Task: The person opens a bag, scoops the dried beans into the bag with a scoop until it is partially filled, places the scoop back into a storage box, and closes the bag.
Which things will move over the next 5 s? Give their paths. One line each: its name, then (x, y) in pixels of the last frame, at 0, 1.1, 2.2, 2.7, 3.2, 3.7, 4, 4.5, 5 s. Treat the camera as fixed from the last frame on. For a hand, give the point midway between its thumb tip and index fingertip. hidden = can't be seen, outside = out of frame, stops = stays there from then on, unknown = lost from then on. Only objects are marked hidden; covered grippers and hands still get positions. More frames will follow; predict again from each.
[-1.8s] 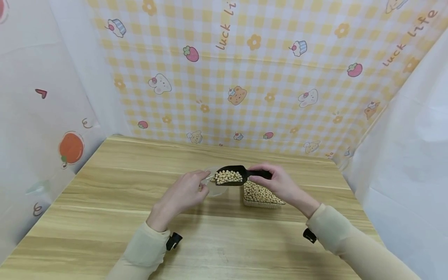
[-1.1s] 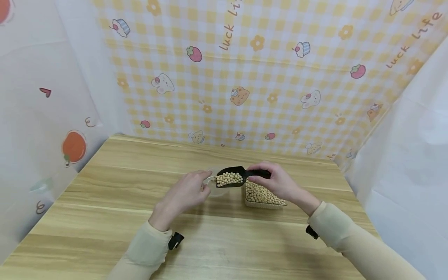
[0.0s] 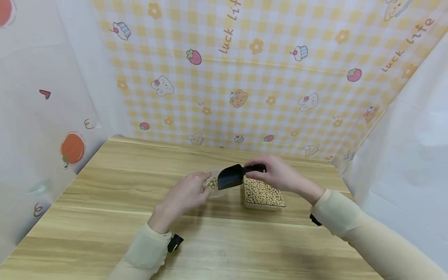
black plastic scoop: (235, 176) (297, 171) (284, 187) (278, 189) (276, 190) (275, 191) (279, 188) (284, 179) (263, 175)
right hand: (243, 173) (304, 172) (287, 189) (283, 191) (281, 192) (281, 193) (288, 191) (294, 185) (275, 179)

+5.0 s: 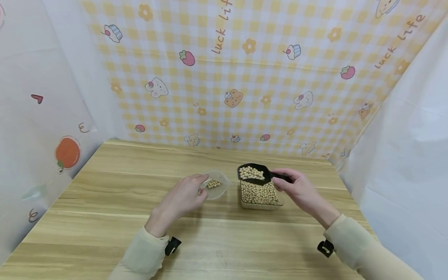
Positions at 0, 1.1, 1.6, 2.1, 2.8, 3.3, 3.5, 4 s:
black plastic scoop: (258, 174) (233, 173) (234, 171) (233, 171) (250, 169) (280, 181) (281, 185) (275, 187)
right hand: (270, 178) (243, 172) (243, 171) (242, 171) (260, 168) (285, 183) (285, 187) (279, 187)

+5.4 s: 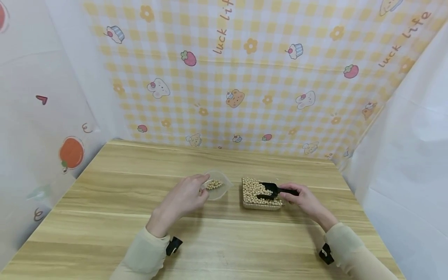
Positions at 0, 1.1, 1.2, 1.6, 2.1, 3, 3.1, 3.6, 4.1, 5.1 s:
black plastic scoop: (272, 191) (283, 174) (283, 173) (270, 166) (242, 170) (229, 182) (229, 183) (229, 181) (232, 180) (276, 178)
right hand: (278, 192) (293, 182) (293, 180) (282, 174) (253, 177) (238, 188) (238, 187) (237, 186) (239, 185) (286, 183)

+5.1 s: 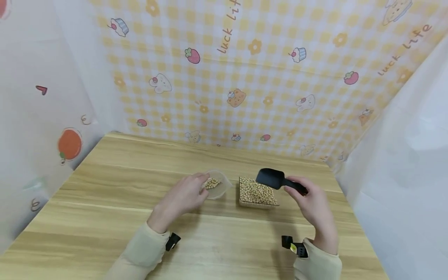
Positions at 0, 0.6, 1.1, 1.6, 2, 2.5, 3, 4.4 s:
black plastic scoop: (274, 179) (281, 186) (277, 188) (273, 188) (271, 189) (269, 190) (270, 188) (252, 171)
right hand: (284, 184) (288, 189) (281, 188) (278, 188) (277, 190) (273, 192) (276, 190) (264, 176)

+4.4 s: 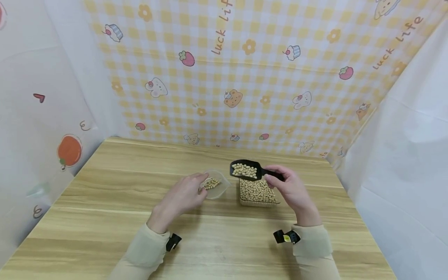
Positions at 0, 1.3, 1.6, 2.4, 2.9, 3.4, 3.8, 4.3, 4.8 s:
black plastic scoop: (251, 170) (223, 182) (223, 182) (245, 173) (268, 174) (278, 185) (276, 187) (272, 188) (270, 189)
right hand: (263, 175) (230, 187) (229, 188) (253, 178) (277, 178) (283, 186) (279, 186) (277, 188) (275, 190)

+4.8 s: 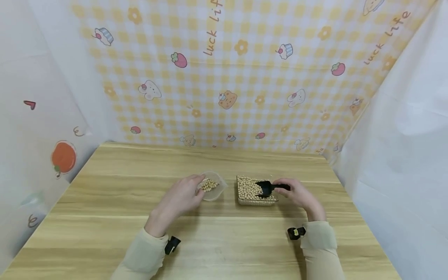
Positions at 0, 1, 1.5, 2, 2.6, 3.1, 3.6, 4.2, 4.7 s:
black plastic scoop: (267, 188) (267, 188) (268, 184) (272, 176) (252, 175) (234, 181) (230, 181) (228, 183) (235, 178)
right hand: (272, 188) (272, 187) (277, 185) (281, 181) (264, 179) (245, 184) (238, 185) (234, 188) (245, 184)

